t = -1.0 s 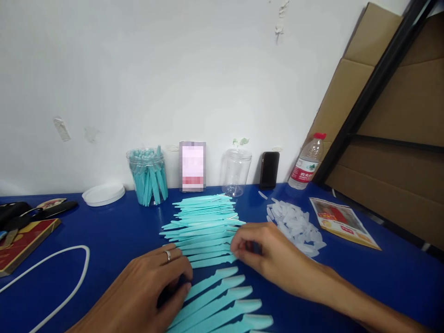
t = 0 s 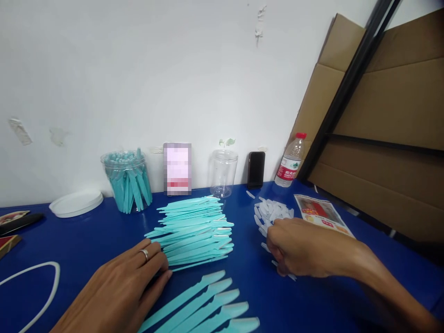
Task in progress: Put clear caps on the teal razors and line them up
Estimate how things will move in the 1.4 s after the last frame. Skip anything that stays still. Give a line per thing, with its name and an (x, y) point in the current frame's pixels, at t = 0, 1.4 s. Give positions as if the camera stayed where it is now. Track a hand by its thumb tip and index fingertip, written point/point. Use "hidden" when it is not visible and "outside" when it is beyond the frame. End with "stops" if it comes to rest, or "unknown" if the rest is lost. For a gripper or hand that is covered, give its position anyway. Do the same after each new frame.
teal razor: (191, 265) (189, 243)
left hand: (170, 270)/(167, 278) (167, 251)/(165, 260)
right hand: (287, 266)/(292, 272) (234, 246)/(235, 250)

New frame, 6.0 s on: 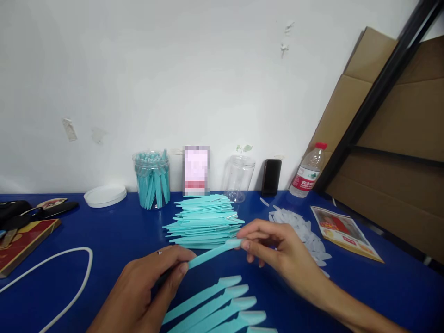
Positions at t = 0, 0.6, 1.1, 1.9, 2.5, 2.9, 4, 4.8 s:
teal razor: (205, 256) (204, 268) (198, 277) (198, 277) (198, 276) (202, 281) (210, 282) hidden
clear razor cap: (234, 243) (231, 258) (224, 265) (224, 266) (223, 269) (224, 273) (228, 271) hidden
left hand: (193, 266)/(196, 262) (193, 270)/(196, 277) (186, 279)/(196, 276) (183, 280)/(188, 284) (182, 271)/(189, 277) (191, 280)/(194, 294) (199, 301)/(209, 304) unknown
right hand: (241, 244)/(238, 243) (238, 260)/(241, 264) (236, 261)/(229, 265) (236, 265)/(228, 267) (233, 260)/(227, 267) (237, 266)/(233, 274) (286, 246)/(283, 239) (289, 239)/(277, 236)

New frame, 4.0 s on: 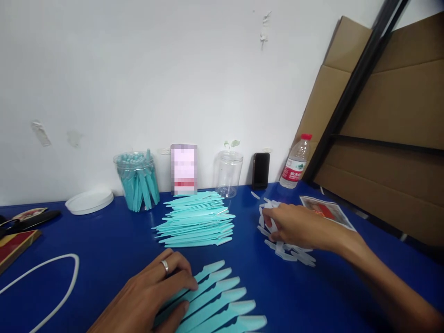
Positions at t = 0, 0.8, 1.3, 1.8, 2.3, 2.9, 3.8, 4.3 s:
teal razor: (196, 277) hidden hidden hidden (183, 287) stops
teal razor: (196, 243) (196, 243) (196, 243) (196, 243) (187, 253) (171, 248) (193, 267) (194, 276)
clear razor cap: hidden hidden (255, 213) (236, 223) (234, 224) (237, 231) (231, 242) (227, 253)
right hand: (275, 235)/(271, 229) (276, 229)/(266, 227) (263, 219)/(252, 208) (244, 234)/(229, 219) (242, 234)/(226, 218) (231, 232)/(242, 231) (229, 245)/(227, 243) (233, 245)/(226, 248)

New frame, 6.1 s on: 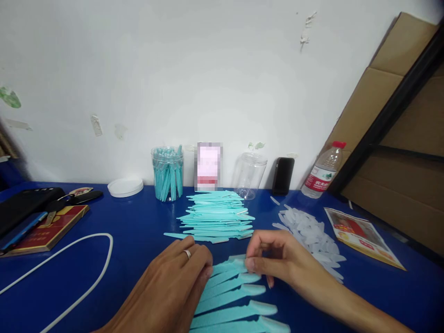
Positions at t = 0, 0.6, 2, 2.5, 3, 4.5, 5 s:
teal razor: (197, 238) (204, 238) (214, 257) (216, 266) (219, 282) (222, 291) (222, 291)
teal razor: hidden hidden (223, 239) (223, 239) (223, 239) (225, 240) (209, 246)
clear razor cap: hidden hidden (250, 250) (243, 261) (241, 275) (256, 277) (256, 277)
left hand: (207, 266)/(211, 278) (196, 247)/(207, 243) (204, 260)/(201, 268) (205, 264)/(207, 273) unknown
right hand: (245, 265)/(252, 267) (269, 216)/(269, 225) (254, 253)/(256, 253) (252, 267)/(252, 261) (243, 281)/(247, 277) (283, 208)/(283, 214) (298, 248)/(294, 249)

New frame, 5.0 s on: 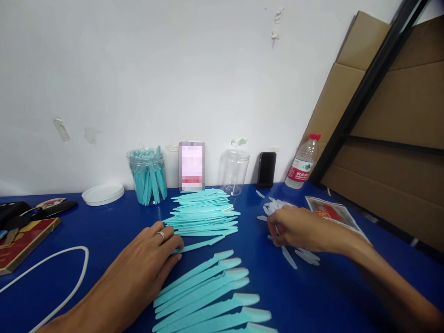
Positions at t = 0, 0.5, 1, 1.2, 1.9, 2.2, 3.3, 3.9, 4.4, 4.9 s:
teal razor: (193, 247) (193, 238) (198, 242) (199, 243) (199, 246) (201, 247) (200, 267) (197, 270) stops
teal razor: hidden hidden hidden hidden hidden hidden (207, 234) (207, 234) (192, 245) (192, 241)
clear razor cap: hidden (248, 217) (241, 223) (243, 226) (241, 233) (236, 237) (226, 257) stops
left hand: (180, 252)/(183, 255) (180, 243)/(177, 260) (184, 249)/(179, 265) (184, 249)/(182, 265) (184, 251)/(181, 267) (185, 253)/(181, 269) (183, 253)/(188, 250) (180, 253)/(203, 246) (180, 252)/(188, 251) (177, 248)/(177, 257)
right hand: (280, 239)/(277, 240) (251, 216)/(249, 221) (238, 226)/(244, 225) (238, 232)/(240, 225) (237, 241)/(239, 235) (234, 247)/(238, 236) (234, 262)/(233, 264) (247, 233)/(245, 236) (263, 228)/(258, 230) (247, 224)/(243, 222)

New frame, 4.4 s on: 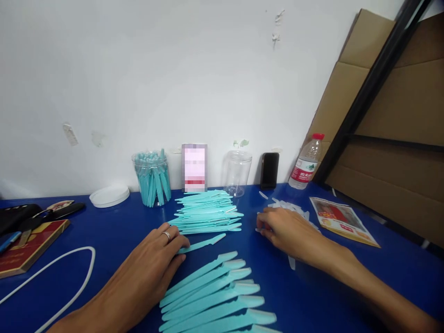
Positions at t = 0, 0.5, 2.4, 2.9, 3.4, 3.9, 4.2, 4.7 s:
teal razor: (196, 246) (196, 242) (208, 254) (198, 245) (203, 259) (212, 300) (219, 312) (221, 312)
clear razor cap: hidden (248, 222) (240, 241) (235, 230) (229, 248) (246, 287) (252, 298) (257, 302)
left hand: (185, 253)/(192, 252) (181, 249)/(181, 258) (188, 263)/(189, 272) (183, 250)/(180, 267) (188, 265)/(191, 279) (185, 246)/(189, 234) (184, 246)/(192, 234) (182, 246)/(198, 234)
right hand: (266, 229)/(261, 231) (250, 225)/(246, 223) (242, 233)/(247, 239) (242, 235)/(240, 232) (232, 251)/(231, 253) (253, 290)/(251, 290) (257, 306)/(256, 299) (266, 210)/(265, 211)

